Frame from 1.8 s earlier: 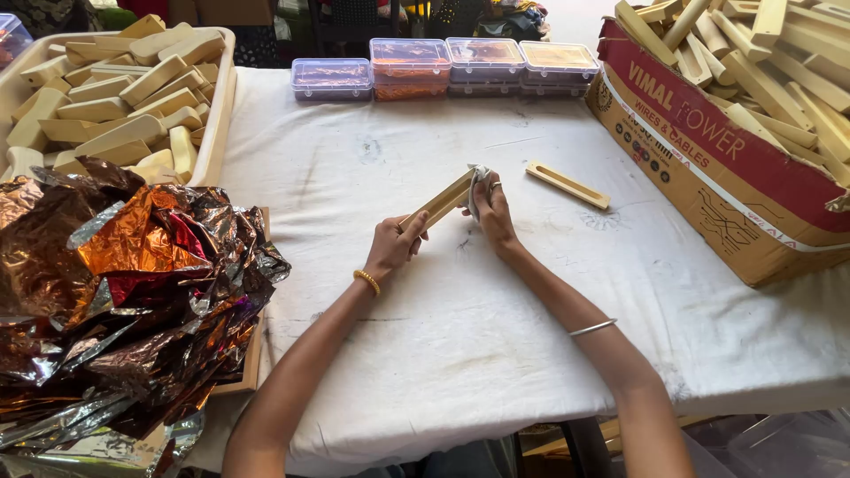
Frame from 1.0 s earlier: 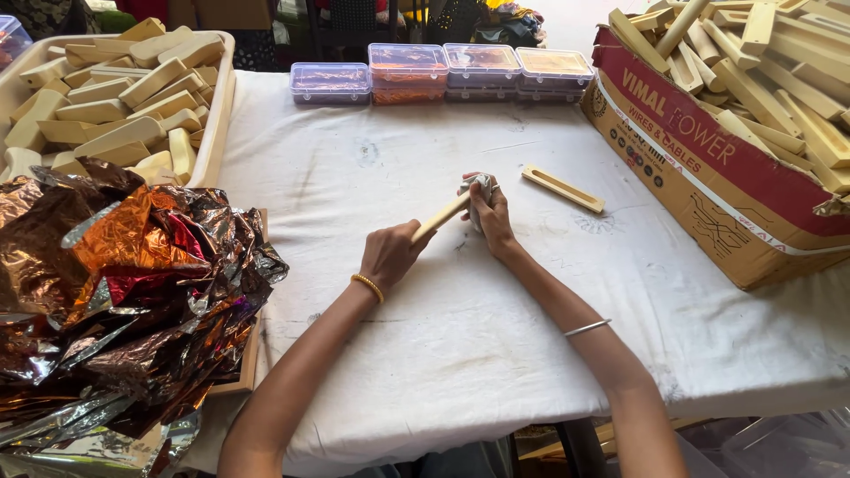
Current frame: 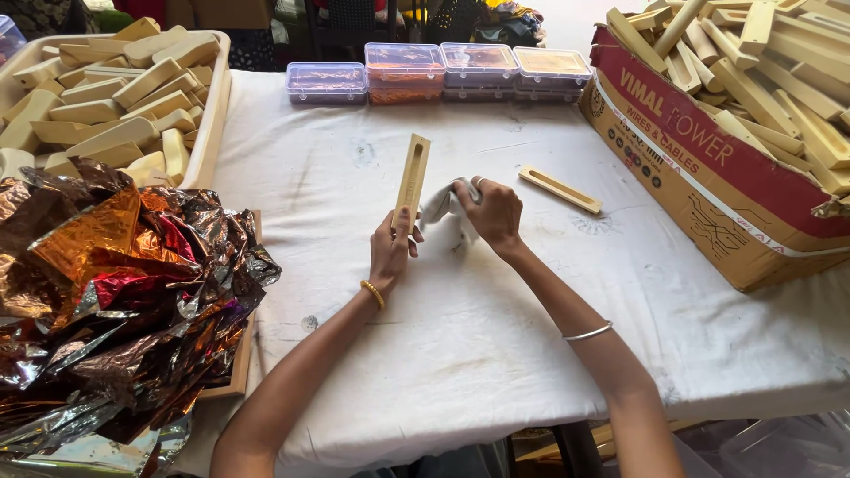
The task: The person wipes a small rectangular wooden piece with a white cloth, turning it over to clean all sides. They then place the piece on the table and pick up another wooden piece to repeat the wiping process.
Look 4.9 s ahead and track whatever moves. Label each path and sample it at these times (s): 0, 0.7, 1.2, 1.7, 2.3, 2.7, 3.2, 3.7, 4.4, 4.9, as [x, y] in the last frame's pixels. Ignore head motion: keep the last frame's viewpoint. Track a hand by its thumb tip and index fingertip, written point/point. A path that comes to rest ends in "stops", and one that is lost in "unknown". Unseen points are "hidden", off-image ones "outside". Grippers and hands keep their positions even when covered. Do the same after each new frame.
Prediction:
slotted rectangular wooden piece: [410, 183] [435, 190] [447, 195] [429, 184] [421, 175] [455, 193] [433, 181] [455, 187] [435, 194] [460, 205]
white wiping cloth: [450, 207] [430, 221] [444, 200] [415, 215] [415, 206] [453, 192] [428, 224] [449, 206] [426, 225] [459, 211]
left hand: [404, 206]/[421, 219] [427, 246]/[428, 250] [437, 230]/[431, 252] [429, 226]/[428, 255] [414, 216]/[421, 238] [441, 234]/[440, 252] [429, 232]/[429, 251] [432, 226]/[434, 243] [427, 224]/[429, 243] [444, 238]/[439, 253]
right hand: [455, 183]/[469, 198] [432, 204]/[421, 212] [441, 189]/[445, 193] [424, 203]/[417, 215] [444, 194]/[421, 200] [474, 163]/[466, 159] [431, 203]/[426, 214] [469, 177]/[452, 181] [439, 203]/[427, 213] [480, 183]/[465, 193]

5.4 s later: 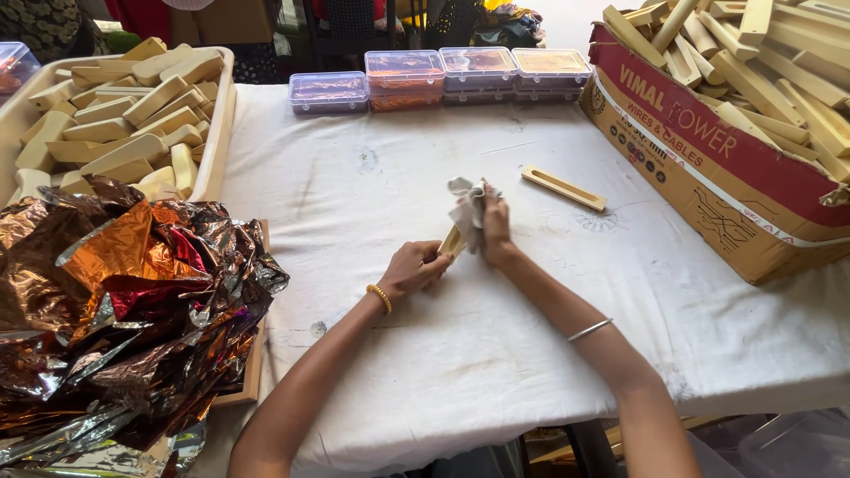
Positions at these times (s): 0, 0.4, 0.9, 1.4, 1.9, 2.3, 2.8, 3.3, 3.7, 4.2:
slotted rectangular wooden piece: [460, 227] [451, 190] [453, 199] [448, 201] [447, 200] [450, 194] [420, 220] [433, 219] [417, 215] [433, 215]
white wiping cloth: [469, 211] [445, 225] [450, 219] [444, 222] [441, 227] [442, 230] [435, 226] [433, 225] [442, 221] [416, 225]
left hand: [449, 254]/[447, 264] [439, 241]/[438, 257] [441, 240]/[435, 257] [445, 245]/[438, 262] [444, 245]/[440, 258] [451, 250]/[444, 265] [421, 224]/[375, 183] [420, 225]/[410, 213] [388, 207]/[385, 209] [407, 218]/[400, 215]
right hand: [488, 186]/[466, 193] [452, 209]/[447, 213] [461, 197]/[448, 206] [454, 197]/[442, 208] [456, 200]/[441, 215] [459, 201]/[443, 211] [427, 226]/[425, 210] [423, 225]/[421, 206] [443, 215]/[441, 204] [423, 231]/[413, 200]

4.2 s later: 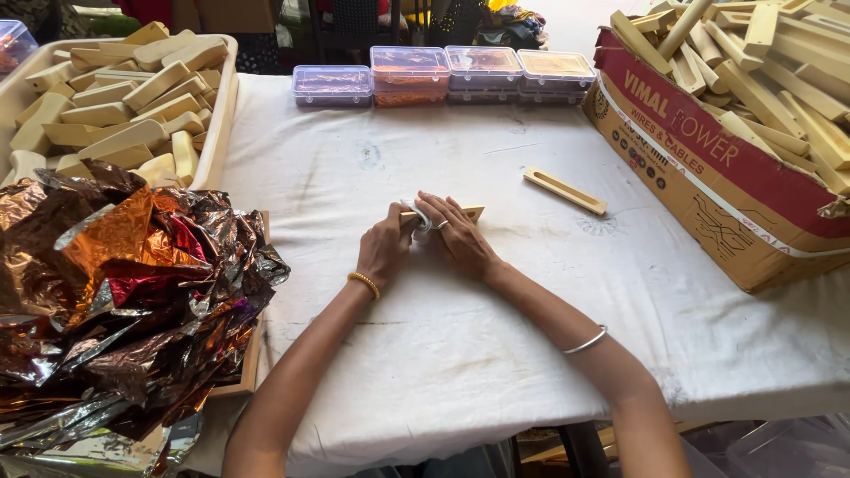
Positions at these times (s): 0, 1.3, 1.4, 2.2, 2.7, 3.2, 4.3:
white wiping cloth: [422, 224] [445, 202] [445, 203] [425, 219] stops
left hand: [413, 217]/[406, 213] [417, 221]/[411, 215] [417, 223]/[411, 216] [418, 232]/[410, 198] [424, 230]/[416, 200] stops
right hand: [430, 230]/[420, 199] [453, 211]/[450, 189] [458, 214]/[454, 190] [428, 230]/[419, 209] [428, 226]/[417, 207] [432, 221]/[426, 199] [431, 222]/[426, 195]

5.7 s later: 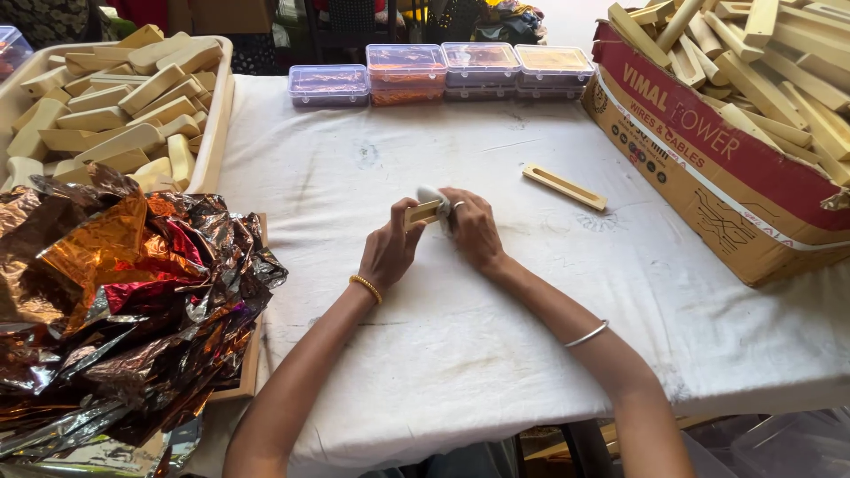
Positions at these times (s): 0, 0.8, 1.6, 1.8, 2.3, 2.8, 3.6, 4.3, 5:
white wiping cloth: [436, 203] [426, 207] [431, 206] [417, 210] [428, 216] [430, 219] [434, 204] [460, 203] [459, 192]
left hand: [420, 220]/[410, 205] [415, 219]/[407, 203] [416, 217]/[407, 202] [417, 220]/[411, 201] [420, 222]/[417, 205] [419, 220]/[417, 206] [414, 214]/[402, 200] [393, 205]/[385, 206] [427, 224]/[430, 203]
right hand: [444, 211]/[443, 188] [431, 214]/[428, 188] [439, 210]/[436, 185] [432, 214]/[425, 193] [434, 215]/[430, 195] [432, 216]/[427, 197] [441, 212]/[439, 195] [474, 191]/[463, 189] [479, 184]/[464, 181]

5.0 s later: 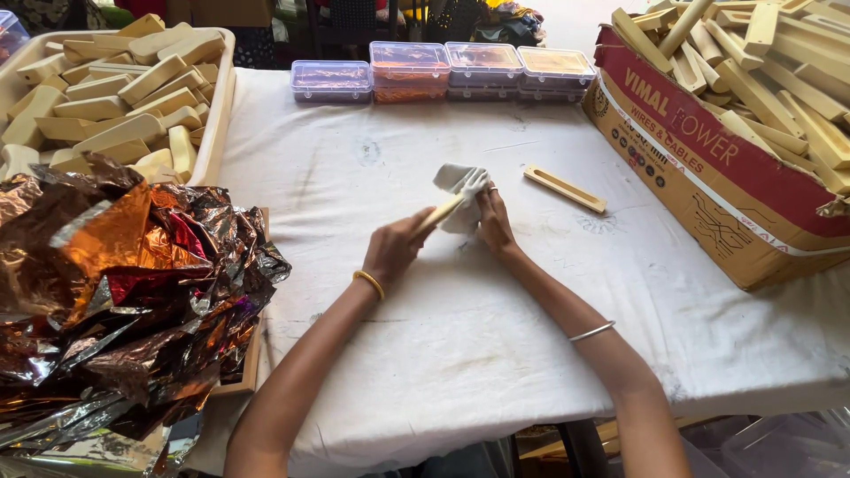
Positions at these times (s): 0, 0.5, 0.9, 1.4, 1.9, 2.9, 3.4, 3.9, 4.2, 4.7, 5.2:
white wiping cloth: [464, 194] [466, 204] [473, 199] [470, 208] [469, 206] [473, 204] [472, 204] [470, 206] [467, 203] [426, 212] [449, 205]
left hand: [432, 225]/[435, 204] [433, 229]/[437, 212] [431, 223]/[431, 202] [436, 228]/[439, 208] [433, 227]/[436, 210] [432, 227]/[435, 212] [433, 228]/[436, 216] [434, 230]/[434, 217] [419, 218]/[426, 223] [430, 230]/[415, 205] [421, 216]/[415, 211]
right hand: [483, 187]/[468, 183] [487, 183]/[472, 191] [503, 180]/[478, 182] [485, 183]/[472, 193] [485, 184]/[469, 193] [483, 182]/[467, 178] [476, 185]/[466, 184] [474, 188]/[467, 192] [470, 189]/[466, 178] [436, 219]/[433, 200] [453, 215]/[447, 199]

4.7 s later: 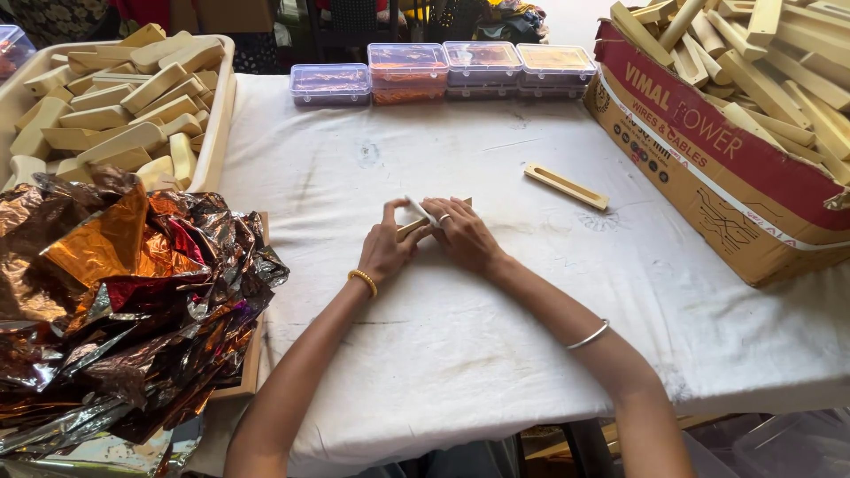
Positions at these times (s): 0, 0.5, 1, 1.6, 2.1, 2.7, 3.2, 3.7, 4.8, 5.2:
white wiping cloth: [422, 211] [447, 204] [417, 214] [414, 215] [436, 205] [441, 202] [443, 206] [417, 212] [399, 213] [443, 204]
left hand: [427, 229]/[412, 204] [418, 216]/[412, 211] [411, 215]/[404, 214] [426, 228]/[412, 196] [429, 228]/[411, 198] [428, 229]/[400, 185] [434, 233]/[411, 187] [432, 231]/[414, 188] [430, 229]/[403, 184] [431, 227]/[395, 182]
right hand: [433, 218]/[429, 199] [450, 213]/[444, 197] [422, 223]/[418, 203] [423, 225]/[419, 205] [444, 212]/[440, 196] [451, 210]/[447, 195] [454, 214]/[447, 199] [430, 218]/[422, 200] [423, 217]/[408, 201] [459, 207]/[445, 197]

